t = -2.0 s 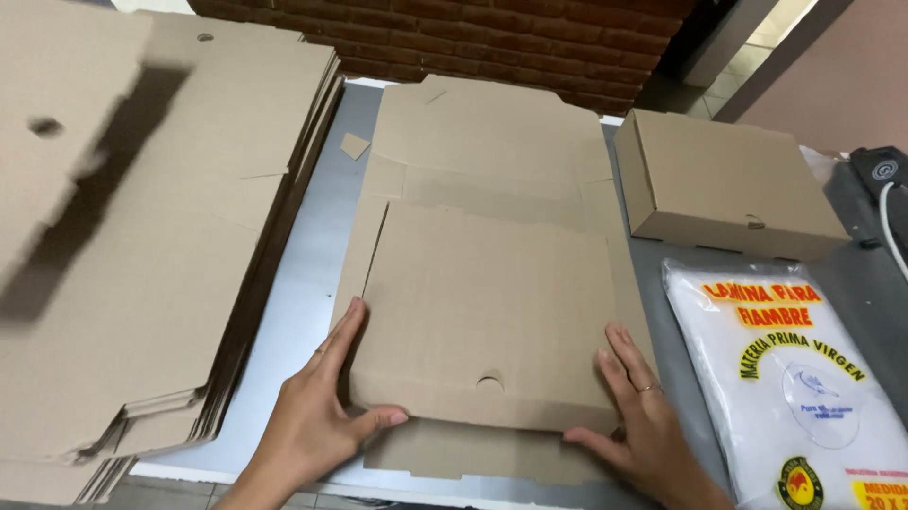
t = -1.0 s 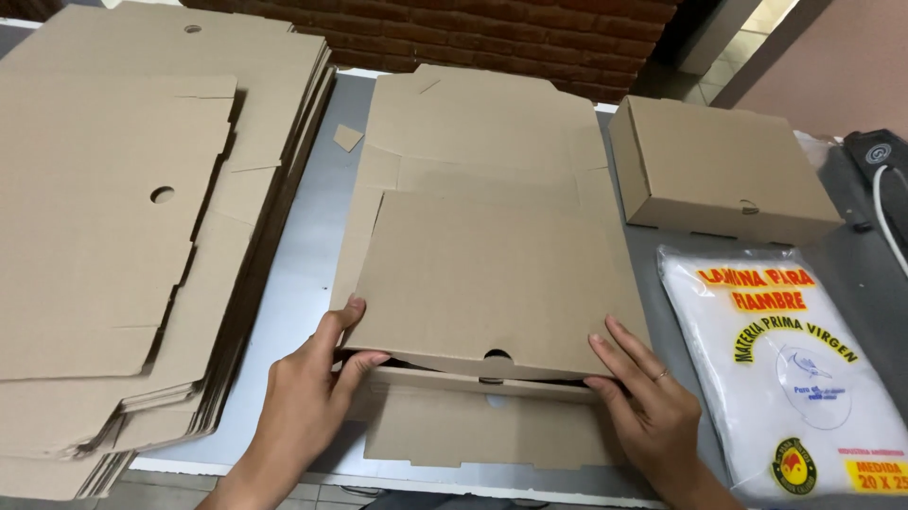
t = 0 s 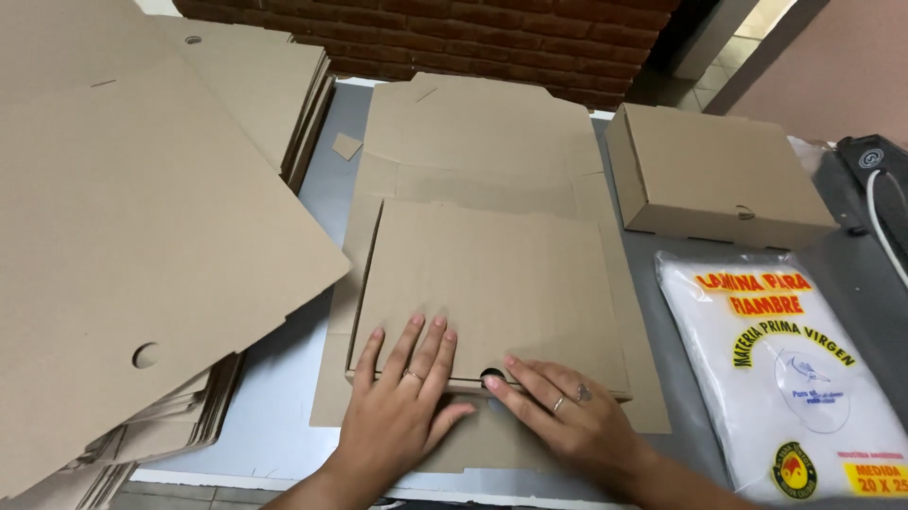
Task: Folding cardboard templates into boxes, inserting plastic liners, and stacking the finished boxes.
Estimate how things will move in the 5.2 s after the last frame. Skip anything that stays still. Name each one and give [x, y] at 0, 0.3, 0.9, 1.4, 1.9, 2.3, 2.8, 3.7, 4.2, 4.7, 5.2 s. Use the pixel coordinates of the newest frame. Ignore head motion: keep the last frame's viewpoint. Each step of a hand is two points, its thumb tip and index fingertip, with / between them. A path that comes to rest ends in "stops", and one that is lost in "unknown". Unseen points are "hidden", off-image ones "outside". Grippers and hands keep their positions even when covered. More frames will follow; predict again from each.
small cardboard box: [490, 297] [483, 294] [473, 292] [493, 296] [528, 297] [672, 196] [852, 113] [835, 118] [846, 121] [799, 165] [799, 165]
large cardboard box template: [128, 234] [128, 234] [128, 234] [128, 234] [128, 234] [128, 234] [128, 234] [128, 234] [128, 234] [128, 234] outside
left hand: [479, 406]/[453, 331] [479, 403]/[453, 331] [457, 395]/[434, 326] [416, 381]/[357, 305] [436, 345]/[388, 274] [517, 375]/[471, 218] [698, 218]/[694, 100] [731, 187]/[693, 107] [692, 227]/[676, 140] [384, 359]/[373, 287] [287, 380]/[299, 325]
right hand: [518, 398]/[493, 380] [499, 390]/[487, 372] [511, 397]/[498, 376] [596, 364]/[613, 321] [611, 361]/[613, 323] [716, 291]/[725, 241] [869, 188]/[880, 169] [878, 159]/[880, 158] [883, 176]/outside [561, 334]/[569, 356] [464, 307]/[451, 318]

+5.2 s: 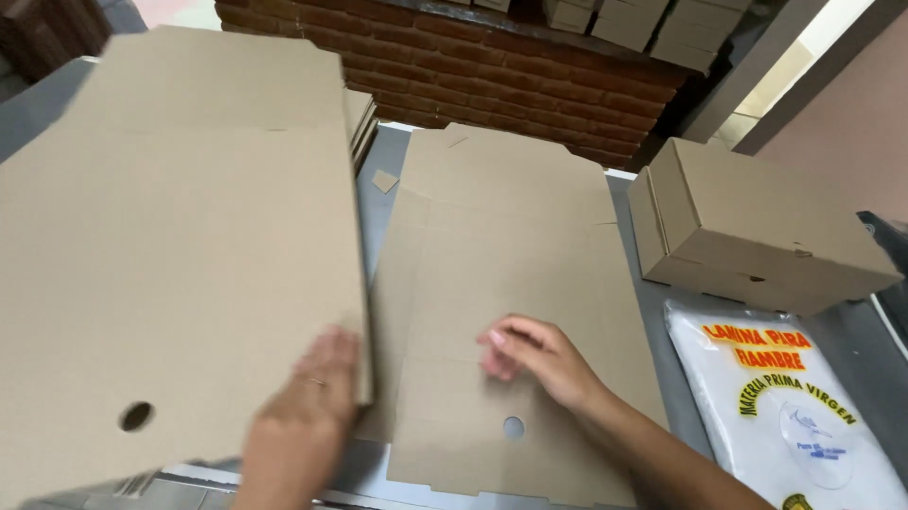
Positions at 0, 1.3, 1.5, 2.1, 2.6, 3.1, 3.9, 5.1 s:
large cardboard box template: [199, 255] [540, 212] [462, 205] [502, 298] [510, 297] [512, 302] [518, 297] [520, 297]
left hand: [321, 391]/[340, 339] [425, 335]/[451, 258] [439, 328]/[420, 276] [340, 223]/[372, 218] [447, 293]/[416, 255] [312, 391]/[396, 389] [408, 394]/[432, 385] [415, 467]/[435, 417]
right hand: [492, 336]/[477, 346] [647, 307]/[608, 289] [608, 316]/[578, 299] [637, 323]/[638, 298] [575, 309]/[610, 285] [675, 404]/[643, 366] [595, 419]/[586, 414] [566, 502]/[559, 410]

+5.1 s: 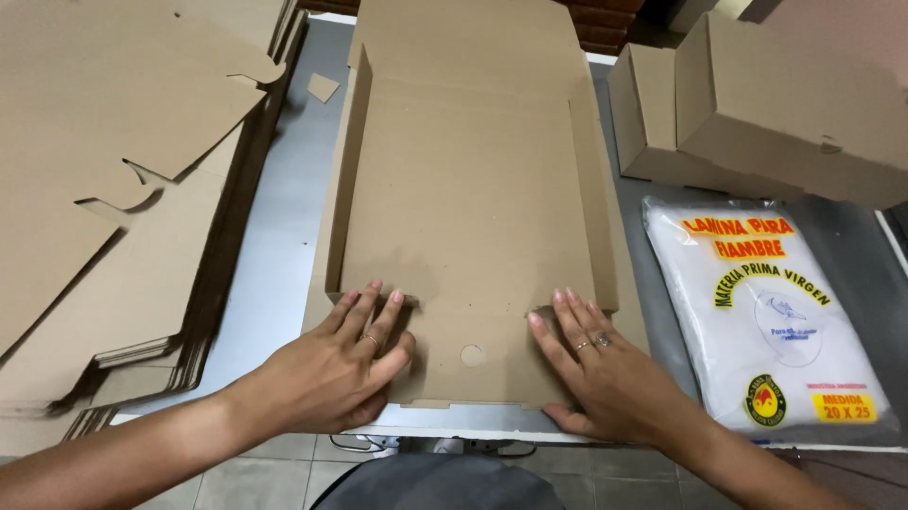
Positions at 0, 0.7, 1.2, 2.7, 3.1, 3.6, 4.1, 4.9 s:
large cardboard box template: [471, 198] [471, 197] [470, 195] [461, 193] [460, 201] stops
clear plastic liner sheet: hidden hidden hidden hidden hidden hidden [761, 312] [532, 229]
left hand: [386, 390]/[401, 339] [381, 397]/[389, 348] [390, 405]/[391, 349] [375, 327]/[404, 317] [388, 347]/[405, 340] [448, 362]/[445, 318] [441, 350]/[465, 277] [492, 270]/[452, 152]
right hand: [541, 406]/[531, 320] [536, 406]/[517, 344] [529, 386]/[531, 354] [527, 336]/[531, 320] [516, 354]/[525, 343] [700, 281]/[704, 249] [761, 284]/[799, 231] [532, 241]/[524, 211]

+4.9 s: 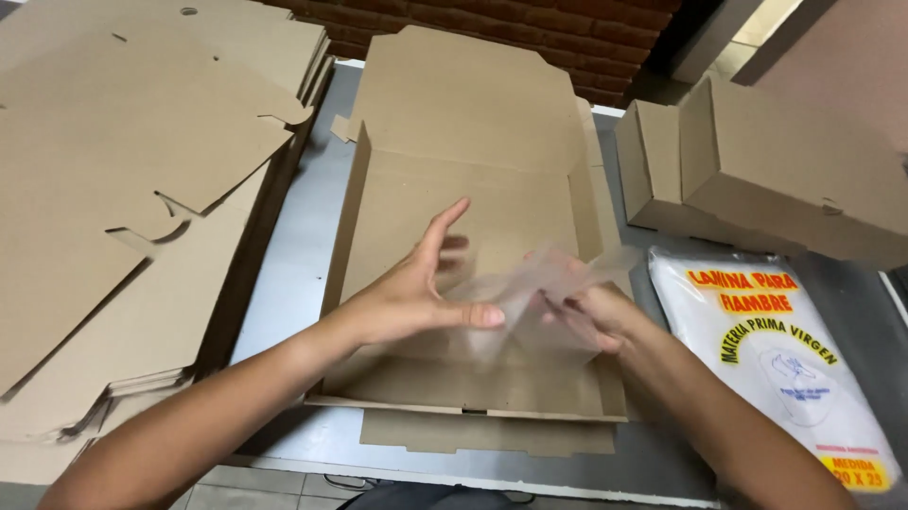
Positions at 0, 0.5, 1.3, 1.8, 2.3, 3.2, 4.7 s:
large cardboard box template: [468, 255] [468, 255] [466, 257] [480, 253] [482, 252] [481, 289] [481, 292]
clear plastic liner sheet: [546, 300] [498, 293] [460, 308] stops
left hand: [503, 326]/[467, 206] [417, 250]/[420, 170] [380, 169]/[346, 148] [367, 121]/[375, 139] [367, 148]/[374, 143] [299, 138]/[361, 145] [358, 167]/[380, 156]
right hand: [539, 290]/[532, 259] [577, 249]/[605, 207] [572, 201]/[591, 180] [597, 186]/[580, 182] [603, 184]/[596, 179] [638, 187]/[608, 169] [590, 193]/[594, 190]

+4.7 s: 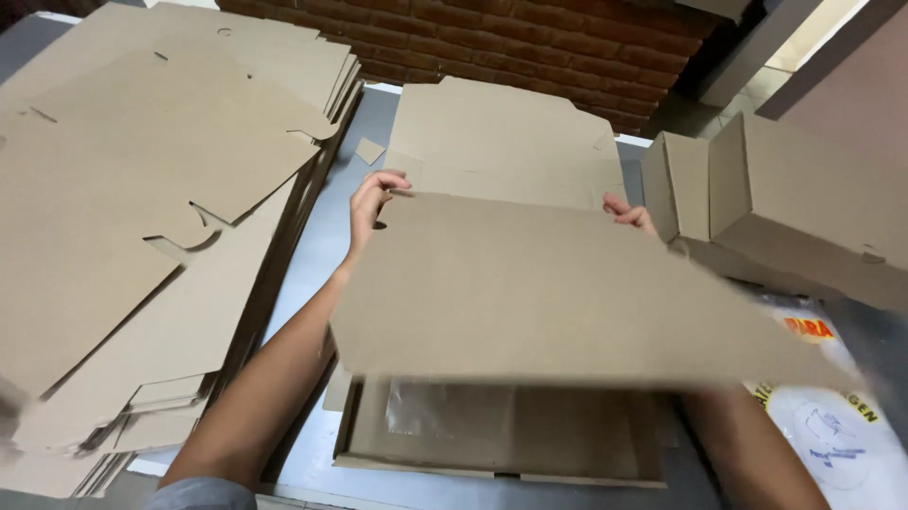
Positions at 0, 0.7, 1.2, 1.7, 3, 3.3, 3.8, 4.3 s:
large cardboard box template: [504, 326] [513, 360] [509, 310] [509, 296] [499, 292] [500, 292] [493, 317] [497, 336]
left hand: [386, 195]/[408, 185] [386, 492]/[342, 343] [412, 438]/[351, 291] [411, 411]/[352, 301] [424, 327]/[389, 260] [422, 324]/[389, 263] [398, 357]/[347, 287] [387, 381]/[333, 309]
right hand: [619, 227]/[623, 224] [690, 457]/[693, 347] [635, 473]/[647, 351] [598, 436]/[636, 365] [594, 340]/[593, 287] [606, 344]/[610, 290] [603, 400]/[634, 326] [627, 426]/[645, 365]

